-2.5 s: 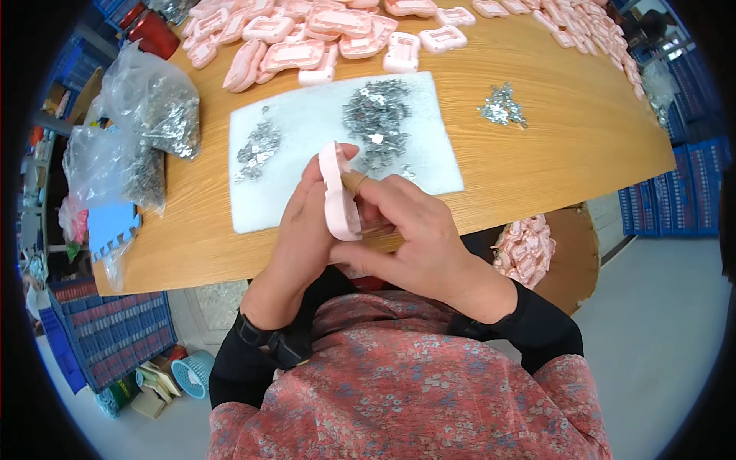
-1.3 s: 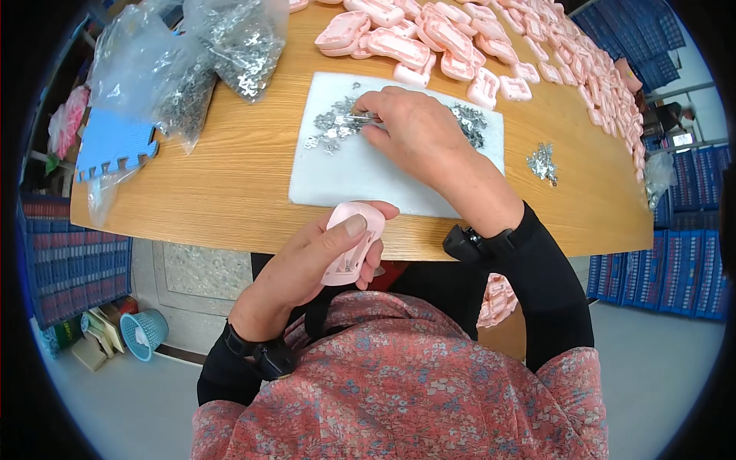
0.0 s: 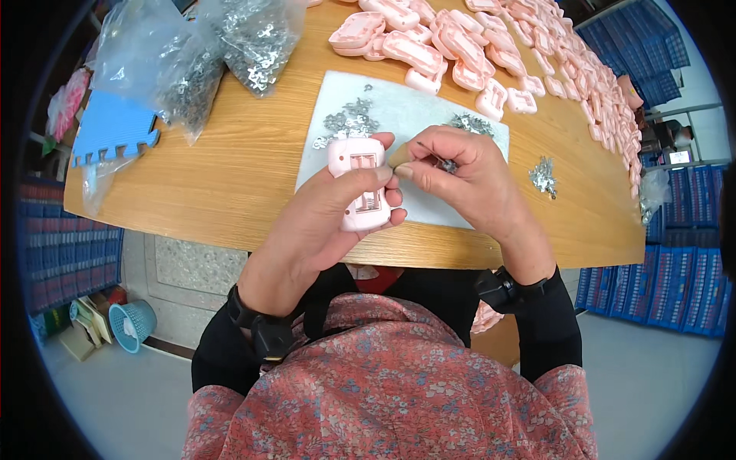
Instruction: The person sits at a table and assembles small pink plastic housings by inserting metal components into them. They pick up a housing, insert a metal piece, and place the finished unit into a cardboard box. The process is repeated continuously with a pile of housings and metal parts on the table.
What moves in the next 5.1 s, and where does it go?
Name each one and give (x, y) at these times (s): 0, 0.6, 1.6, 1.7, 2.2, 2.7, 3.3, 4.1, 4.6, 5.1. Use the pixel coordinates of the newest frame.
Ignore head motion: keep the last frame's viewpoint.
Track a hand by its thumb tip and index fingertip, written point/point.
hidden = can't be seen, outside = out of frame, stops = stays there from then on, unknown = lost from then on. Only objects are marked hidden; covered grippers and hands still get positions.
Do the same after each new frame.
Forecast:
pink plastic housing: (360, 184) (363, 191) (380, 211) (382, 212) (384, 213) (396, 221) (380, 221) (380, 215) (367, 202) (378, 212)
thin metal screwdriver: (444, 164) (447, 154) (439, 188) (438, 188) (445, 182) (447, 177) (458, 196) (524, 216) (489, 200) (485, 164)
small metal contact plate: (392, 170) (411, 174) (393, 186) (395, 187) hidden hidden hidden hidden hidden hidden
left hand: (384, 168)/(388, 144) (371, 155)/(399, 151) (357, 153)/(411, 185) (360, 155)/(413, 184) (363, 152)/(413, 169) (399, 205)/(403, 177) (389, 188)/(419, 190) (386, 190)/(404, 166) (368, 178)/(388, 169) (393, 195)/(402, 180)
right hand: (405, 173)/(411, 167) (419, 178)/(422, 177) (406, 191)/(415, 186) (410, 194)/(418, 188) (418, 182)/(425, 177) (413, 193)/(416, 191) (428, 209)/(424, 179) (499, 208)/(502, 200) (473, 196)/(475, 184) (468, 165)/(470, 156)

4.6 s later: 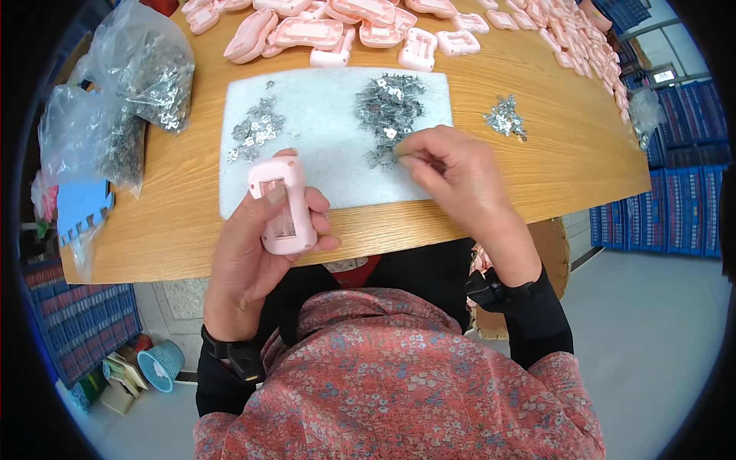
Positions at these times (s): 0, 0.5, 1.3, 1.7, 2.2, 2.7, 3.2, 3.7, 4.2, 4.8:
pink plastic housing: (283, 205) (296, 212) (301, 210) (316, 201) (336, 185) (349, 194) (355, 199) (361, 213) (363, 215) (364, 222)
thin metal screwdriver: (431, 162) (412, 123) (405, 154) (401, 170) (411, 179) (430, 177) (393, 163) (419, 164) stops
small metal spring contact: hidden hidden hidden hidden (383, 185) (393, 193) (372, 175) (369, 184) (371, 188) (371, 197)
left hand: (270, 182)/(302, 162) (297, 192)/(321, 169) (309, 191)/(331, 170) (342, 200)/(345, 166) (367, 180)/(367, 149) (362, 178)/(380, 157) (344, 166)/(379, 173) (346, 173)/(386, 199) (343, 168)/(378, 159) (349, 184)/(371, 163)
right hand: (411, 162)/(409, 149) (392, 130)/(393, 119) (421, 174)/(423, 163) (390, 183)/(395, 167) (396, 189)/(399, 177) (403, 191)/(407, 189) (392, 181)/(395, 166) (385, 178)/(396, 171) (389, 187)/(388, 178) (384, 192)/(379, 182)

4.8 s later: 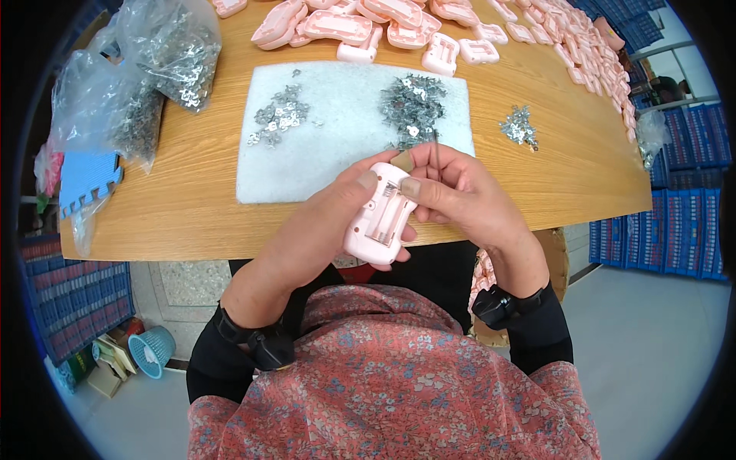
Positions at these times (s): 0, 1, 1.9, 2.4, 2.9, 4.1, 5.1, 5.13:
pink plastic housing: (382, 214) (354, 213) (479, 233) hidden hidden hidden hidden hidden
pink plastic housing: (478, 51) (478, 51) (478, 51) (478, 51) (483, 50) (443, 188) (421, 204) (420, 205)
thin metal screwdriver: (437, 159) (433, 169) hidden hidden hidden (520, 200) (501, 193) (502, 193)
small metal double contact: hidden hidden hidden hidden hidden (483, 194) (451, 181) (452, 181)
left hand: (373, 175)/(391, 158) (362, 178)/(398, 189) (475, 201)/(480, 197) (449, 33)/(448, 29) (467, 64)/(460, 43) (475, 190)/(477, 169) (404, 139)/(463, 166) (403, 139)/(462, 166)
right hand: (405, 185)/(400, 176) (392, 190)/(388, 181) (515, 215)/(502, 202) (550, 269)/(549, 267) (561, 214)/(561, 213) (492, 201)/(496, 183) (470, 191)/(470, 188) (470, 191)/(470, 187)

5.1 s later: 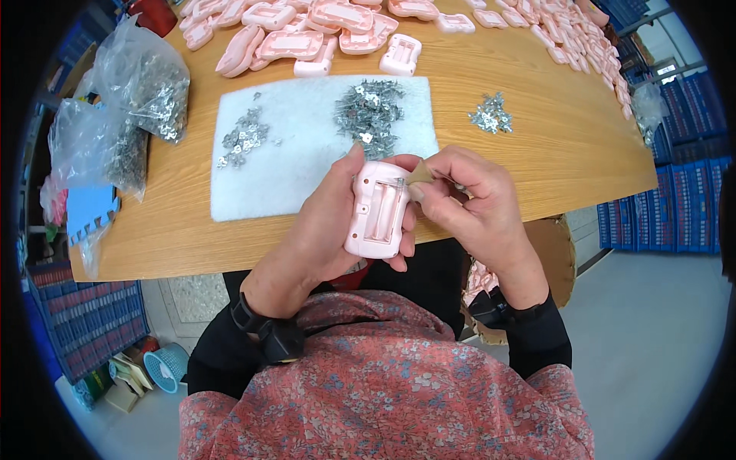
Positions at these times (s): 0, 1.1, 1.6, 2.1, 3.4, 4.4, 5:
pink plastic housing: (377, 209) (383, 221) (376, 217) (379, 219) (397, 235) (338, 196) (359, 188)
thin metal screwdriver: (458, 189) (453, 230) (465, 201) (425, 207) (450, 194) (426, 198) (402, 215)
small metal double contact: (403, 183) (417, 254) (419, 191) (392, 191) hidden hidden hidden
left hand: (353, 147)/(419, 165) (340, 123)/(406, 151) (368, 177)/(409, 176) (372, 182)/(407, 185) (389, 213)/(405, 191) (342, 168)/(382, 166) (352, 166)/(367, 151)
right hand: (422, 191)/(423, 186) (429, 255)/(428, 244) (432, 202)/(435, 196) (408, 201)/(415, 196) (413, 204)/(414, 205) (393, 201)/(386, 179) (372, 231)/(371, 194)

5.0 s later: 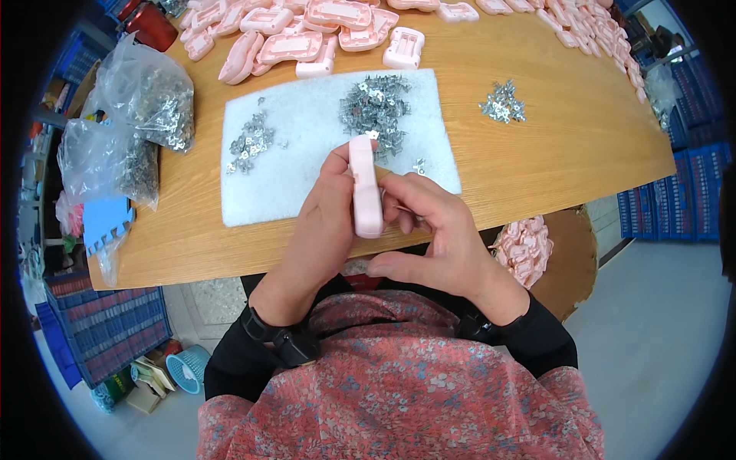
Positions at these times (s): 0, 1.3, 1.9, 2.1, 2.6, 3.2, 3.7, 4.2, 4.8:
pink plastic housing: (366, 186) (246, 212) (273, 192) (282, 191) (290, 191) (292, 203) (311, 208) (313, 207) (324, 207)
thin metal screwdriver: (411, 213) (305, 137) (322, 227) (325, 228) (324, 226) (354, 158) hidden hidden (365, 163)
left hand: (358, 164)/(373, 148) (242, 191)/(261, 164) (286, 195)/(294, 148) (295, 196)/(303, 148) (298, 189)/(311, 148) (257, 160)/(314, 153) (278, 166)/(331, 170) (279, 166)/(331, 165) (287, 164)/(342, 158)
right hand: (380, 230)/(377, 192) (293, 153)/(298, 143) (320, 191)/(300, 180) (323, 196)/(302, 185) (321, 195)/(289, 173) (317, 171)/(322, 168) (320, 181)/(323, 169) (332, 183)/(331, 171) (334, 178)/(334, 173)

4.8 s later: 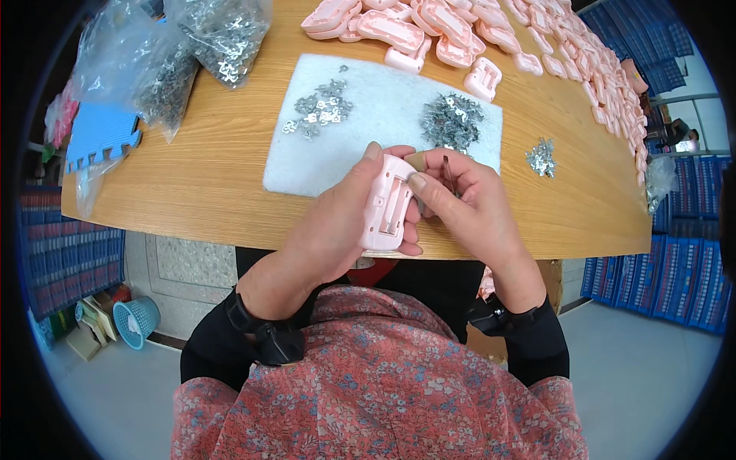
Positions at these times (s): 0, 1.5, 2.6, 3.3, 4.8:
pink plastic housing: (389, 202) (369, 216) (355, 200) (381, 200) (416, 207)
thin metal screwdriver: (447, 176) (454, 179) (472, 189) (481, 180) (471, 185)
small metal spring contact: hidden hidden hidden (459, 175) (444, 183)
left hand: (367, 147)/(415, 160) (378, 177)/(415, 197) (347, 163)/(377, 143) (408, 190)/(415, 161) (409, 151)/(449, 177)
right hand: (415, 179)/(409, 173) (410, 197)/(413, 186) (458, 185)/(464, 178) (465, 182)/(469, 177) (455, 194)/(459, 182)

